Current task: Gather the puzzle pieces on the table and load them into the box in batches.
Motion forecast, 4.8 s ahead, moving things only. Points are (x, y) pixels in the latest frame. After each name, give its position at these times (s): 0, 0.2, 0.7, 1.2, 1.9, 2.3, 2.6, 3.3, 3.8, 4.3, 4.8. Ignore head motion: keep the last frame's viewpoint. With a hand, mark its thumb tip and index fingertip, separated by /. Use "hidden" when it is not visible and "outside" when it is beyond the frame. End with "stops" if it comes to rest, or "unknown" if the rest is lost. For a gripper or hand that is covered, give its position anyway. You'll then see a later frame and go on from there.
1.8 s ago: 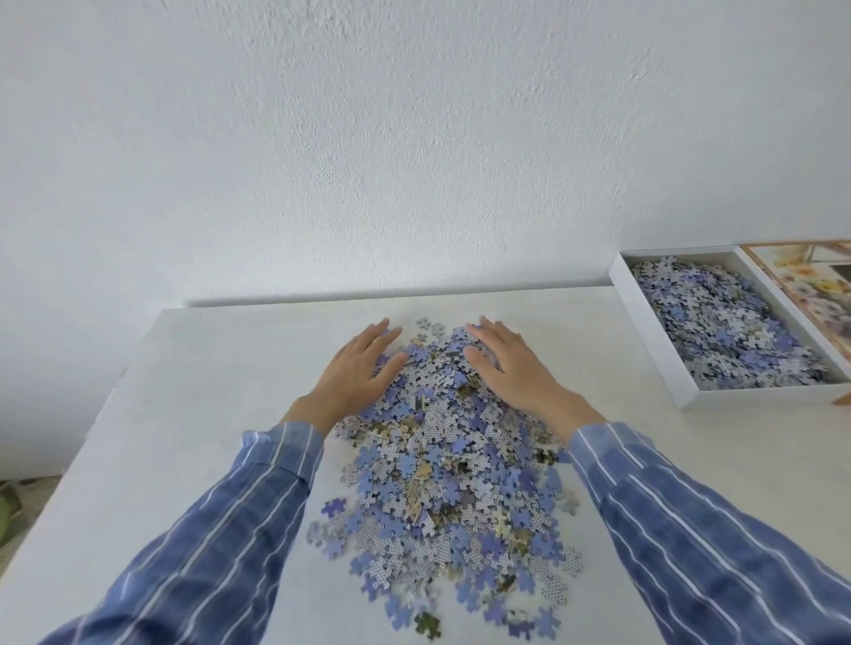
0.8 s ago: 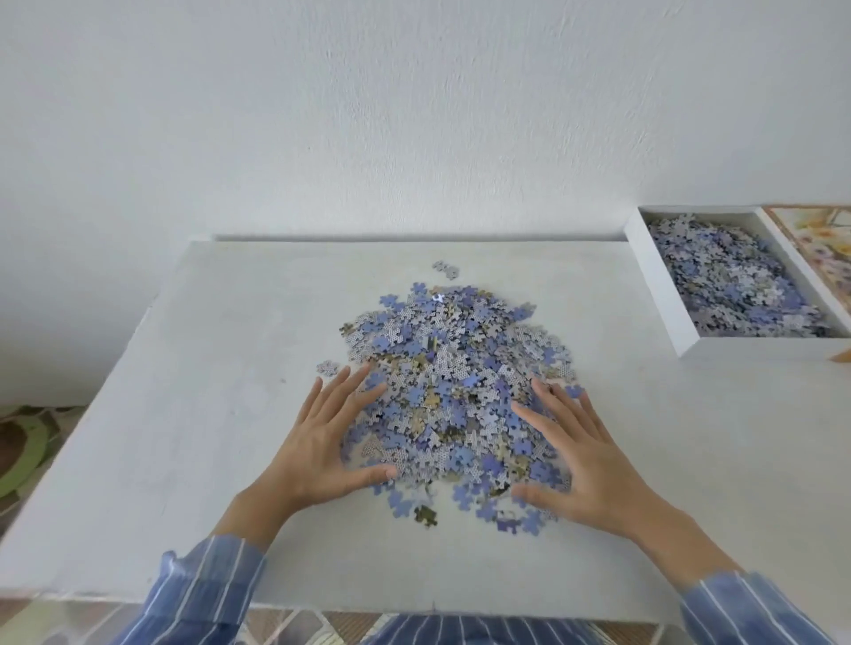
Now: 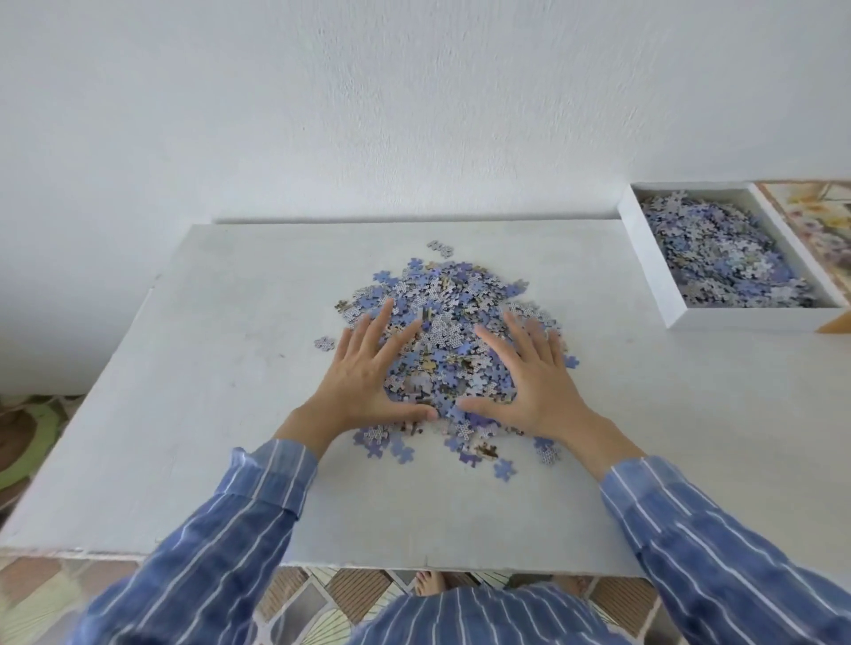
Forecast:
pile of puzzle pieces: (445, 352) (449, 348) (449, 341) (445, 326) stops
handful of puzzle pieces: hidden hidden (425, 369) (424, 371) (425, 359) (470, 320) (567, 288) (731, 199) hidden hidden hidden
handful of puzzle pieces: hidden hidden (478, 368) (479, 369) (480, 361) (546, 321) (660, 287) (782, 251) hidden hidden hidden
left hand: (436, 412)/(421, 318) (444, 397)/(442, 312) (448, 386)/(448, 335) (446, 378)/(441, 351) (443, 348)/(439, 343) (492, 307)/(486, 305) (590, 275)/(580, 274) (762, 189)/(741, 187) (752, 217)/(749, 203) (721, 218)/(728, 193) (708, 225)/(696, 197)
right hand: (463, 398)/(478, 322) (449, 391)/(458, 317) (454, 377)/(461, 340) (457, 369)/(468, 346) (461, 351)/(473, 349) (528, 309)/(534, 308) (646, 272)/(655, 278) (766, 235)/(769, 239) (746, 249)/(721, 256) (735, 270)/(703, 256) (750, 267)/(739, 238)

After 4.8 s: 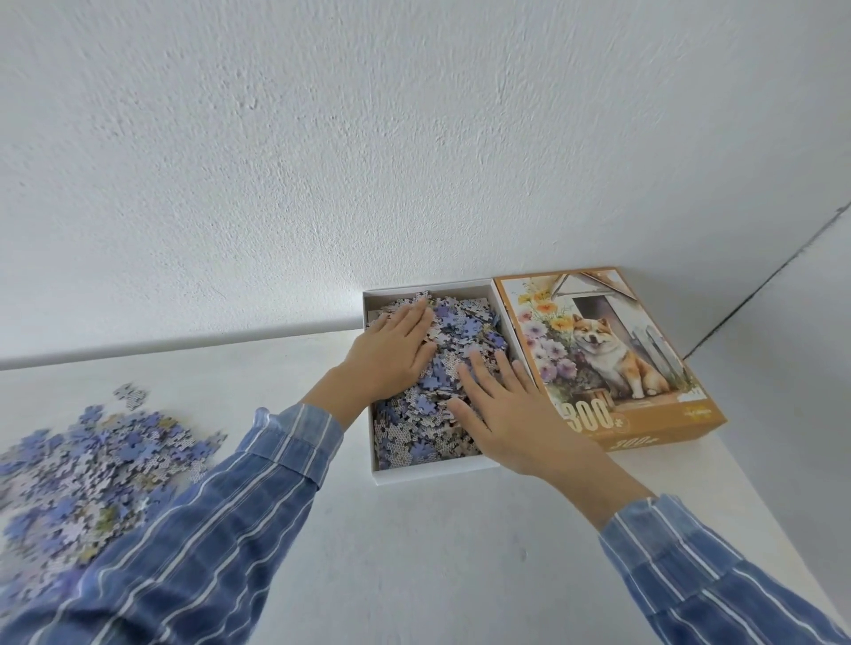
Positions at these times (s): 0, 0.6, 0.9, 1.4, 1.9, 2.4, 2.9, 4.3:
pile of puzzle pieces: (93, 492) (93, 492) (93, 492) (93, 492) (95, 557) (100, 544) (114, 526) (94, 499)
left hand: (432, 341)/(428, 304) (452, 343)/(455, 311) (434, 391)/(419, 349) (233, 527)/(256, 490) outside outside outside/(65, 544) (18, 604)/(21, 583)
right hand: (453, 402)/(461, 356) (456, 392)/(461, 349) (465, 418)/(466, 380) (296, 574)/(278, 545) outside/(99, 604) outside/(56, 529) (27, 596)/(90, 524) (53, 561)/(87, 559)

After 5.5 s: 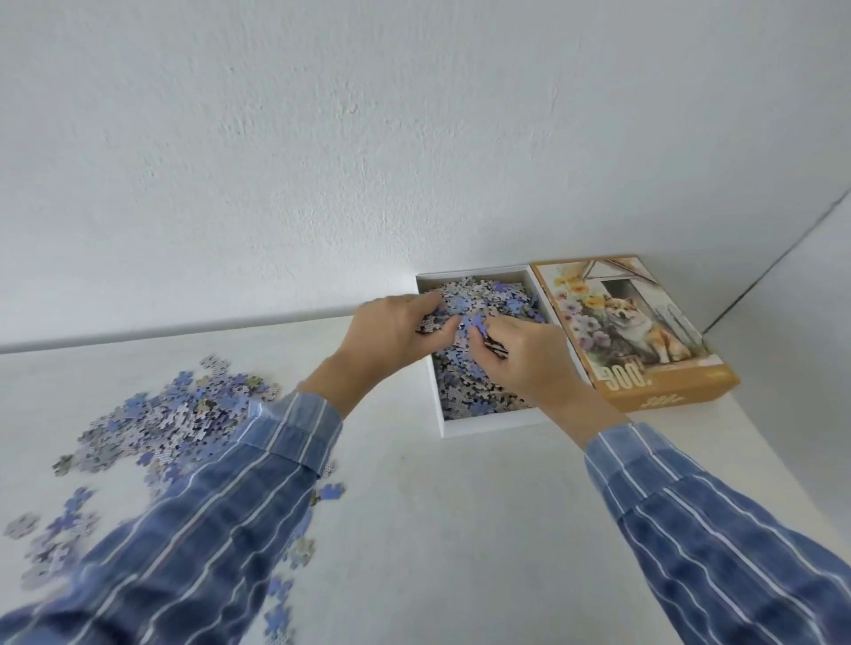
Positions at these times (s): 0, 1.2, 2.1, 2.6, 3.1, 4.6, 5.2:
pile of puzzle pieces: (179, 446) (179, 446) (179, 446) (179, 446) (179, 446) (198, 481) (234, 490)
left hand: (455, 315)/(432, 314) (502, 320)/(514, 296) (479, 324)/(474, 293) (500, 362)/(496, 329) (282, 492)/(299, 467) (138, 568)/(134, 460) (177, 423)/(188, 379)
right hand: (477, 320)/(494, 346) (512, 371)/(503, 356) (521, 349)/(514, 322) (518, 367)/(529, 377) (333, 523)/(333, 516) (193, 519)/(224, 451) (226, 400)/(245, 372)

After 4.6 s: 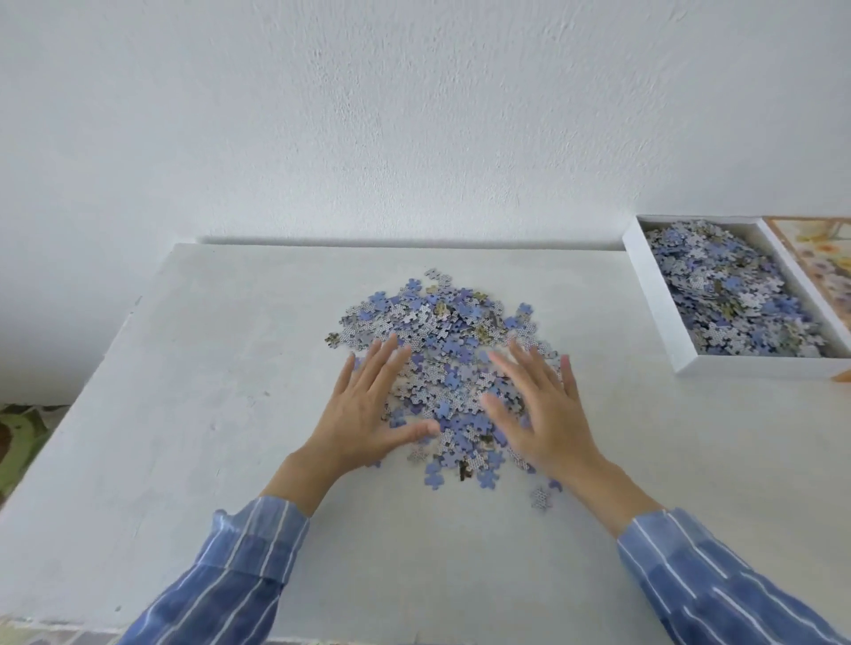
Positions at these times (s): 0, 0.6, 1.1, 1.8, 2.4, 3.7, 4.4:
pile of puzzle pieces: (445, 372) (455, 390) (456, 397) (444, 406) (440, 406) (438, 339) (438, 339)
handful of puzzle pieces: hidden hidden hidden (435, 352) (432, 354) (467, 331) (705, 268)
handful of puzzle pieces: hidden hidden hidden (472, 428) (471, 428) (508, 381) (756, 320)
left hand: (436, 427)/(410, 341) (435, 318)/(428, 283) (450, 356)/(456, 298) (451, 363)/(464, 330) (449, 359)/(457, 340) (489, 318)/(470, 315) (738, 261)/(704, 259)
right hand: (484, 395)/(487, 347) (475, 305)/(476, 285) (473, 335)/(470, 302) (439, 447)/(442, 384) (448, 431)/(439, 390) (488, 365)/(510, 376) (732, 298)/(759, 317)

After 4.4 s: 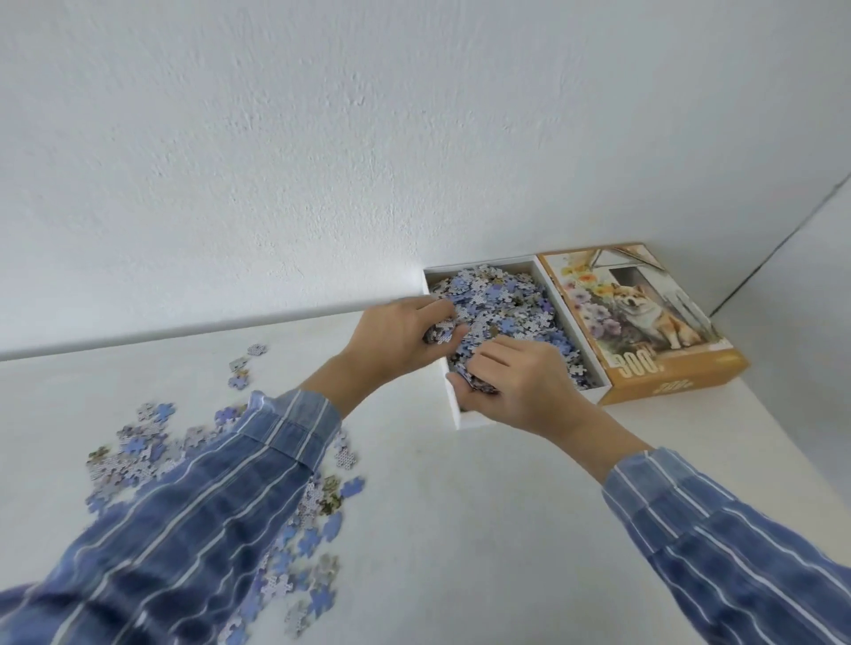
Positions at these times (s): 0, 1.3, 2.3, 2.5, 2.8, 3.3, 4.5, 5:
pile of puzzle pieces: (219, 499) (219, 499) (219, 499) (219, 499) (219, 499) (219, 499) (219, 500) (263, 500)
left hand: (463, 321)/(444, 320) (529, 308)/(546, 293) (507, 305)/(509, 281) (516, 334)/(520, 298) (500, 339)/(507, 301) (328, 470)/(345, 432) (188, 609)/(139, 511) (145, 458)/(131, 414)
right hand: (454, 361)/(483, 375) (498, 374)/(469, 355) (532, 344)/(517, 331) (531, 368)/(519, 351) (539, 343)/(519, 324) (380, 502)/(364, 492) (223, 555)/(248, 486) (226, 384)/(240, 356)

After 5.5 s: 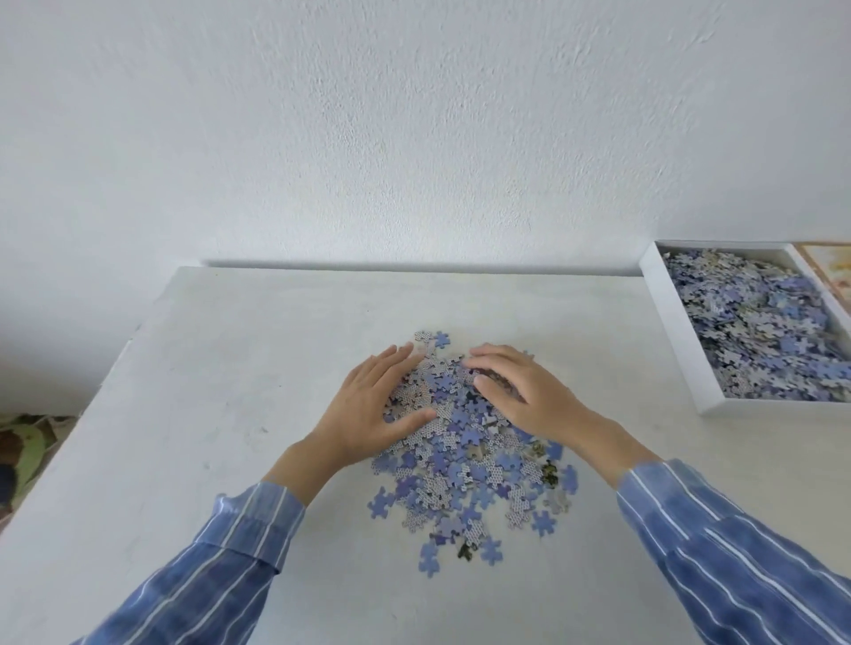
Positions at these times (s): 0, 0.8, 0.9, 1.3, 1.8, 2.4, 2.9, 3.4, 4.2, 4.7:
pile of puzzle pieces: (465, 439) (459, 455) (462, 456) (414, 373) stops
handful of puzzle pieces: hidden (431, 450) (432, 449) (430, 444) (433, 428) (574, 374) (769, 290) (782, 273) hidden hidden
handful of puzzle pieces: hidden (478, 467) (480, 465) (481, 465) (490, 458) (665, 407) (844, 364) (804, 345) hidden hidden
left hand: (435, 411)/(424, 348) (460, 475)/(452, 395) (458, 463)/(456, 405) (450, 443)/(444, 422) (451, 415)/(425, 423) (597, 366)/(554, 373) (801, 286)/(745, 292) (818, 285)/(785, 265) (776, 286)/(775, 260) (801, 303)/(806, 283)
right hand: (474, 378)/(462, 360) (447, 506)/(455, 410) (448, 505)/(458, 427) (470, 479)/(473, 440) (465, 440)/(485, 449) (641, 377)/(659, 399) (820, 334)/(832, 354) (782, 332)/(779, 338) (802, 349)/(766, 328) (804, 371)/(771, 352)

